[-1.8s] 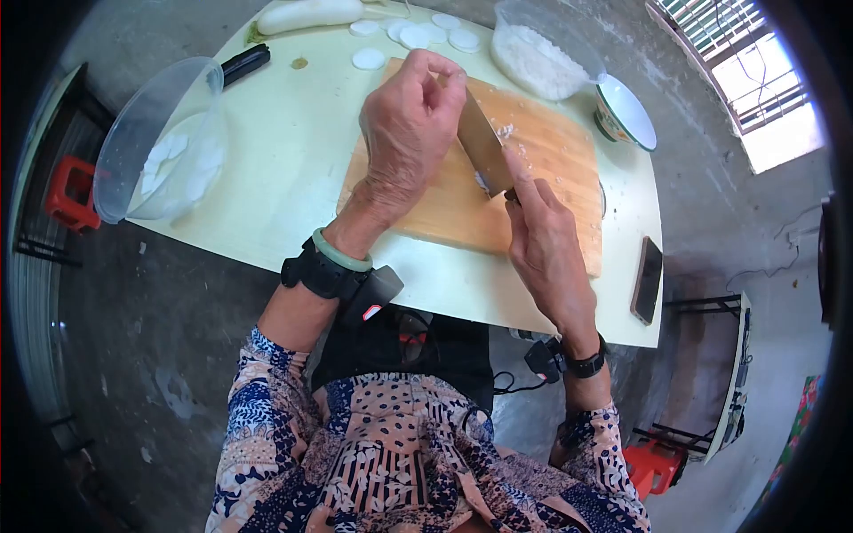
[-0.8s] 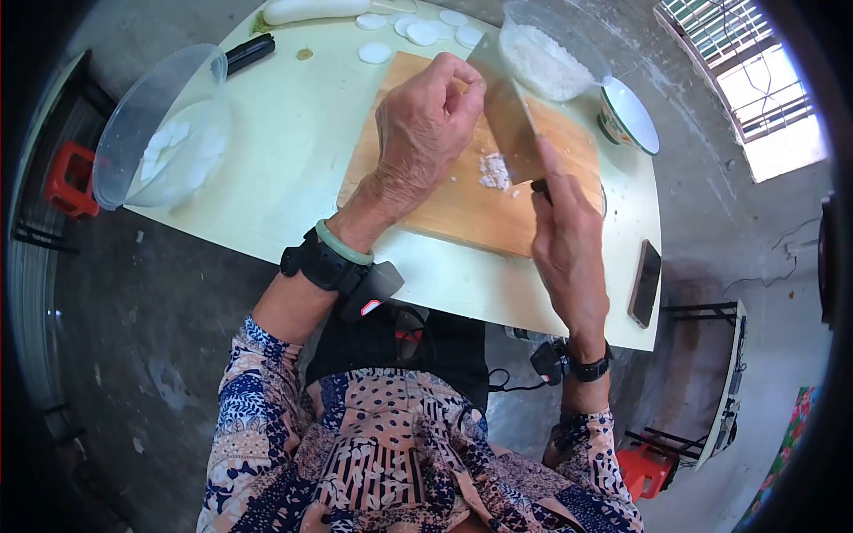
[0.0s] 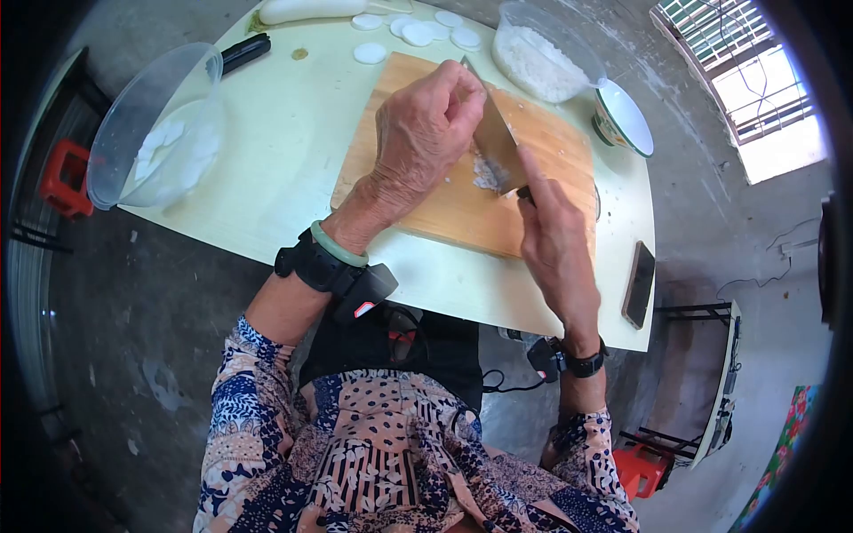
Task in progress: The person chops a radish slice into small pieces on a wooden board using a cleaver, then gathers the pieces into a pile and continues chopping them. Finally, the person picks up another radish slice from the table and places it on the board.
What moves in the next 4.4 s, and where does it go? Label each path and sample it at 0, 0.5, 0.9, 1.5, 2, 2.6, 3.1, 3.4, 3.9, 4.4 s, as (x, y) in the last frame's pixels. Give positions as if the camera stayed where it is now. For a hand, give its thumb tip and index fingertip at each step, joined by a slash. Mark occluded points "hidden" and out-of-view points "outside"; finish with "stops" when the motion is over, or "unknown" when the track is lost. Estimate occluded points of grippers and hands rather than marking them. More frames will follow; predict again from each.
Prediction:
steel cleaver with black handle: (496, 136) (516, 124) (509, 132) (514, 137) (511, 133) (495, 148) (496, 141) (494, 148) (504, 133) (501, 142)
left hand: (477, 94)/(470, 89) (477, 97)/(468, 93) (478, 98)/(469, 95) (481, 103)/(473, 99) (479, 110)/(472, 103) (479, 108)/(472, 103) (479, 105)/(473, 99) (481, 107)/(475, 101) (484, 107)/(477, 102) (486, 111)/(481, 106)
right hand: (530, 206)/(524, 147) (547, 202)/(547, 142) (546, 204)/(545, 144) (545, 212)/(545, 151) (543, 211)/(548, 150) (526, 217)/(519, 158) (527, 215)/(524, 154) (526, 215)/(519, 155) (536, 210)/(534, 151) (531, 210)/(527, 153)

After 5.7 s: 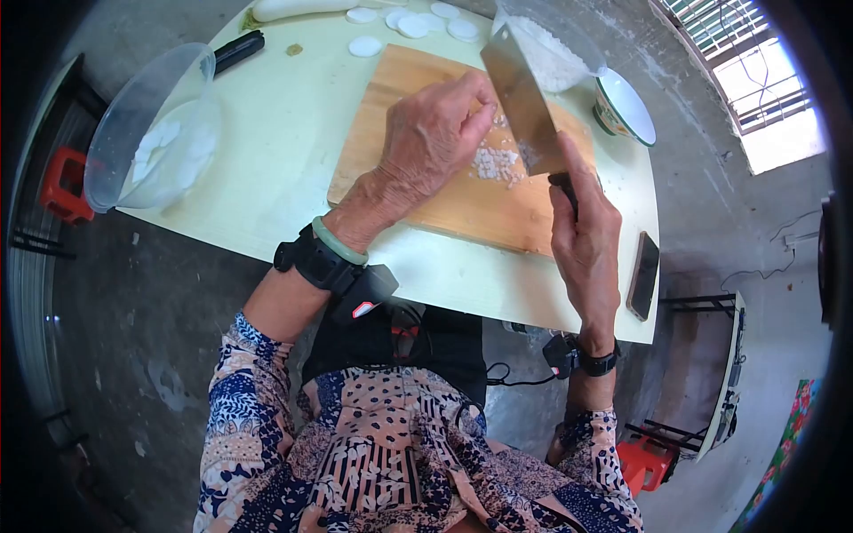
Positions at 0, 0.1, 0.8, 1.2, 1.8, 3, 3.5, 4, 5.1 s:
steel cleaver with black handle: (522, 104) (522, 101) (514, 122) (512, 127) (509, 129) (510, 137) (504, 123) (499, 131) (512, 129)
left hand: (485, 106)/(481, 101) (489, 107)/(486, 101) (485, 106)/(481, 99) (486, 106)/(483, 100) (484, 106)/(480, 104) (483, 91)/(475, 83) (468, 70)/(457, 66) stops
right hand: (555, 195)/(560, 135) (561, 190)/(569, 131) (549, 198)/(552, 142) (546, 203)/(548, 145) (544, 202)/(544, 145) (554, 206)/(555, 151) (549, 205)/(546, 145) (549, 202)/(543, 144) (559, 207)/(557, 149)

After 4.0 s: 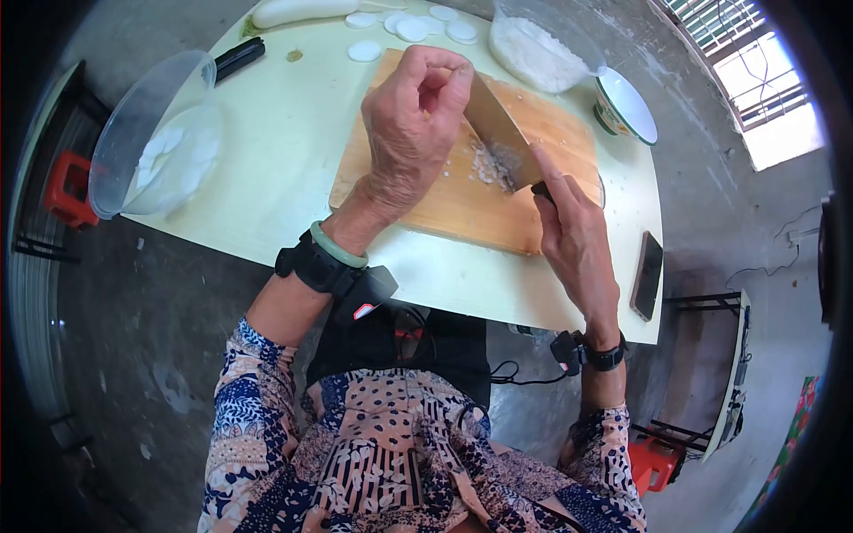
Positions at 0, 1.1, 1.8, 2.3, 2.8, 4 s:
left hand: (467, 70)/(455, 65) (467, 75)/(456, 70) (470, 82)/(459, 75) (472, 80)/(464, 76) (488, 105)/(481, 99) (459, 65)/(451, 59)
right hand: (552, 202)/(544, 145) (561, 207)/(558, 149) (560, 205)/(557, 149) (554, 206)/(552, 147) (551, 210)/(553, 157) (541, 213)/(536, 163)

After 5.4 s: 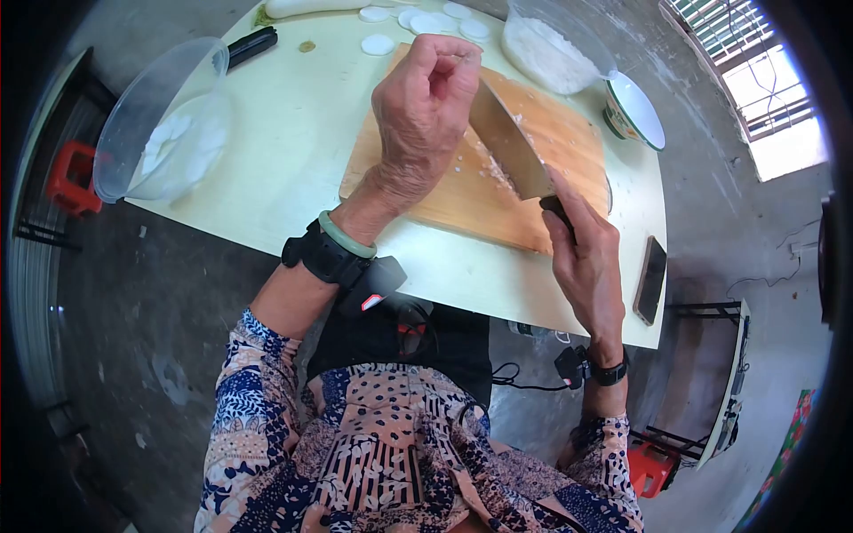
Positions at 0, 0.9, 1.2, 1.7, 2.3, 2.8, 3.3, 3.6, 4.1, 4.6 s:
steel cleaver with black handle: (508, 139) (520, 128) (518, 140) (532, 164) (547, 164) (559, 167) (564, 170) (562, 168) (601, 171) (616, 156)
pile of chopped white radish: (497, 168) (509, 163) (510, 178) (545, 197) (545, 197) (545, 197) (545, 197) (545, 197) (545, 197) (542, 162)
left hand: (474, 58)/(467, 52) (477, 60)/(468, 54) (483, 64)/(474, 58) (492, 75)/(484, 68) (490, 190)/(487, 185) (482, 217)/(486, 211) (490, 143)/(502, 139) (473, 155)/(485, 157) (429, 159)/(433, 113) (506, 180)/(511, 127)
right hand: (548, 218)/(548, 165) (562, 207)/(560, 163) (561, 213)/(559, 171) (581, 247)/(578, 208) (589, 240)/(591, 203) (591, 241)/(596, 203) (591, 244)/(600, 205) (585, 245)/(595, 206) (621, 246)/(628, 213) (628, 230)/(641, 197)

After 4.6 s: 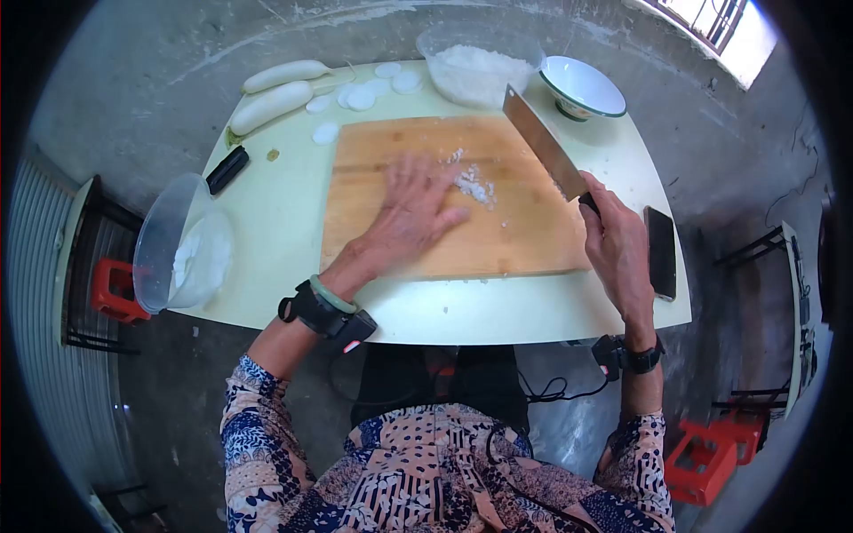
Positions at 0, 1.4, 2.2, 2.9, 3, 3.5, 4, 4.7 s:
steel cleaver with black handle: (544, 144) (493, 171) (478, 143) (443, 147) (443, 153) (433, 137) (429, 160) (423, 162)
pile of chopped white radish: (472, 184) (465, 177) (460, 185) (444, 187) stops
left hand: (456, 212)/(446, 163) (434, 215)/(446, 194) (441, 169)/(439, 158) (368, 118)/(381, 117) (361, 116)/(376, 116) (368, 117)/(382, 118) (367, 115)/(382, 117) (341, 110)/(356, 109)
right hand: (588, 210)/(586, 171) (552, 238)/(541, 195) (536, 212)/(525, 169) (513, 203)/(492, 157) (509, 204)/(485, 157) (504, 199)/(477, 148) (494, 208)/(466, 160) (498, 219)/(465, 171)

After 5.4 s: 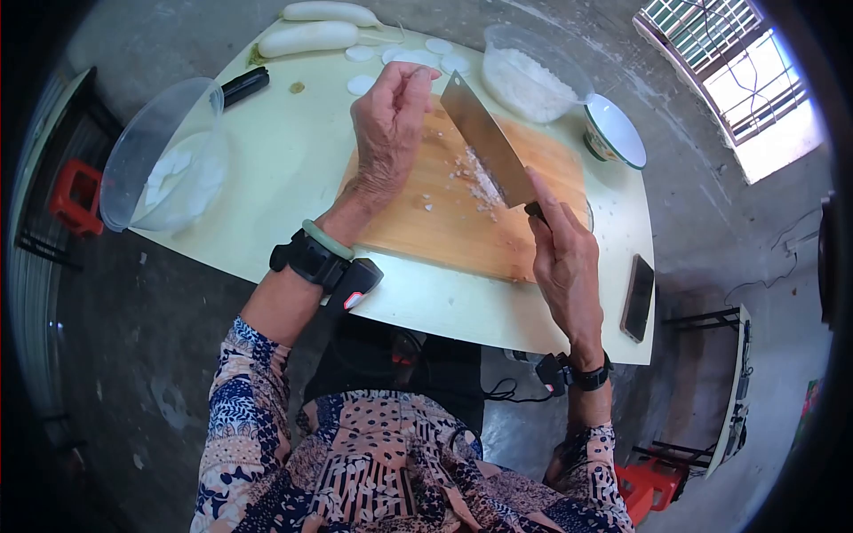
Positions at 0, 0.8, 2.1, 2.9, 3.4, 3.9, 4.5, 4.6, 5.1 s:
steel cleaver with black handle: (489, 143) (507, 145) (486, 152) (473, 164) (495, 141) (489, 157) (502, 150) (503, 149) (505, 143)
pile of chopped white radish: (480, 183) (480, 183) (480, 183) (467, 197) (478, 182) stops
left hand: (423, 71)/(433, 76) (429, 75)/(438, 81) (440, 84)/(444, 89) (417, 73)/(424, 77) (442, 94)/(441, 93) (446, 98)/(446, 96) (450, 103)/(451, 100) (453, 104)/(453, 102) (455, 108)/(454, 104)
right hand: (538, 226)/(529, 172) (549, 216)/(546, 163) (538, 224)/(531, 171) (530, 235)/(522, 188) (543, 218)/(536, 165) (540, 230)/(531, 176) (548, 225)/(545, 171) (549, 227)/(541, 176) (550, 222)/(550, 170)

